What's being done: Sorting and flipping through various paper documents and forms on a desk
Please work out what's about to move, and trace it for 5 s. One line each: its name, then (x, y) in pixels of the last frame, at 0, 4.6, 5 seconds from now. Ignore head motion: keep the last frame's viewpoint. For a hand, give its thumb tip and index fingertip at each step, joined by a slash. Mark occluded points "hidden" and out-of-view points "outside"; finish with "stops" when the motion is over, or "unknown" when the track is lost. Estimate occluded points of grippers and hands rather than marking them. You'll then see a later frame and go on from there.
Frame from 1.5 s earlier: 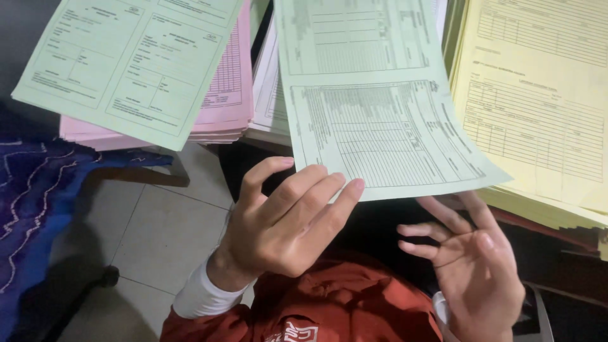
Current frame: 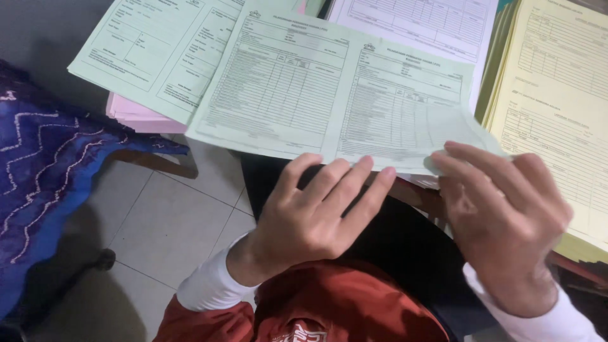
green checklist form: (340, 100) (237, 33) (200, 23)
left hand: (372, 176)/(385, 167) (126, 134)/(134, 95) (214, 136)/(191, 104)
right hand: (439, 151)/(439, 162) (288, 13)/outside (231, 72)/(228, 45)

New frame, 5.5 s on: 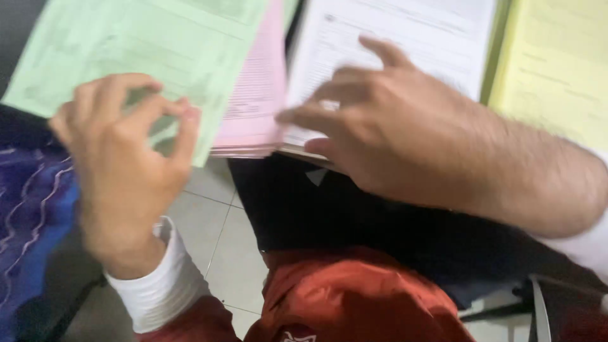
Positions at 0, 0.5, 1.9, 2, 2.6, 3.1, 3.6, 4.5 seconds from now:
left hand: (195, 112)/(178, 117) (502, 242)/(494, 194) outside outside outside outside outside outside

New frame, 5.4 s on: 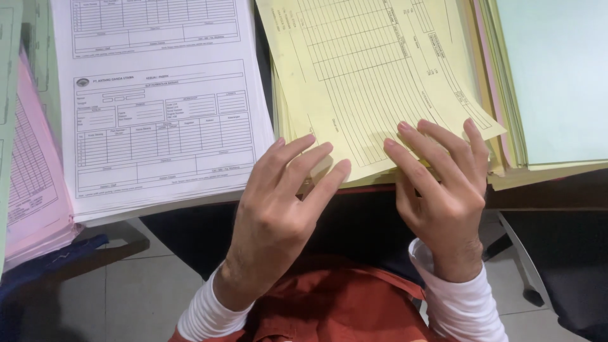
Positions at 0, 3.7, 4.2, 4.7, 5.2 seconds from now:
pale green sheet: (561, 66) (561, 66) outside outside outside
right hand: (407, 150)/(386, 146) (545, 138)/(566, 125) (555, 134)/(570, 126) (536, 146)/(561, 132) outside

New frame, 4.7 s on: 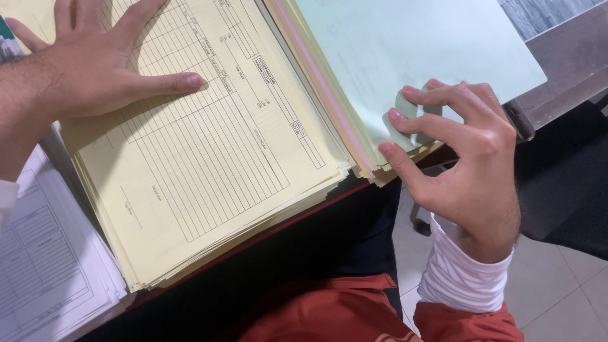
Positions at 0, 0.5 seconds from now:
pale green sheet: (409, 48) (419, 26)
right hand: (379, 143)/(393, 122) (487, 73)/(458, 68)

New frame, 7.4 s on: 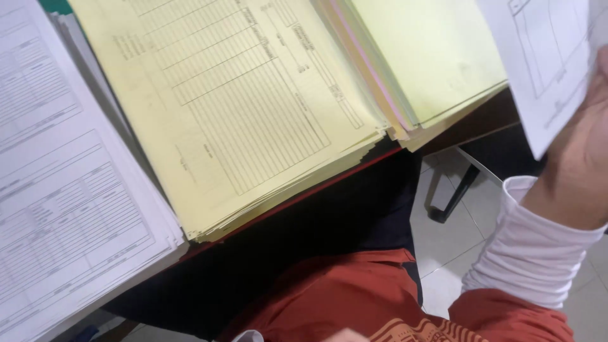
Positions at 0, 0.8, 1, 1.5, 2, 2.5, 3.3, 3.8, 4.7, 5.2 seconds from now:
white warehouse request form: (551, 48) (302, 83) (293, 82) (270, 87) (225, 108) (201, 147) outside outside stops
yellow grid form with dark bar: (432, 48) hidden hidden hidden hidden hidden hidden hidden (449, 9) (490, 8)
left hand: outside/(360, 341) (233, 267)/(225, 240) (248, 272)/(252, 268) outside/(244, 341) outside (178, 290)/(185, 293) outside (42, 327)/(19, 320) (283, 262)/(284, 247) (283, 254)/(285, 245)
right hand: (591, 59)/(593, 68) (391, 172)/(391, 145) (379, 174)/(387, 162) (348, 237)/(367, 143) (292, 310)/(305, 190) (285, 315)/(316, 185) (151, 292)/(108, 261) unknown

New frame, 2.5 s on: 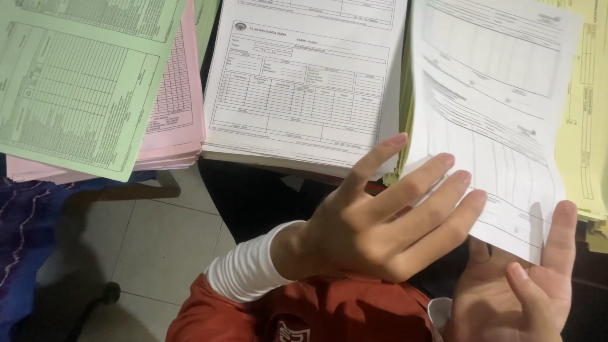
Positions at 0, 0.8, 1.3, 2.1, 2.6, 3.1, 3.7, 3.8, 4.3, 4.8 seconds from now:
white warehouse request form: (489, 109) (312, 28) (311, 22) stops
yellow grid form with dark bar: hidden hidden hidden outside outside outside (512, 110) (501, 95) (497, 76) (501, 71)
left hand: (475, 194)/(477, 199) (248, 147)/(258, 123) (276, 143)/(273, 126) (512, 237)/(525, 227) (519, 231)/(533, 226) (543, 241)/outside (484, 196)/(490, 188) (461, 175)/(477, 170) (468, 195)/(473, 143) (456, 180)/(457, 142)
right hand: (510, 274)/(568, 203) (353, 180)/(358, 135) unknown

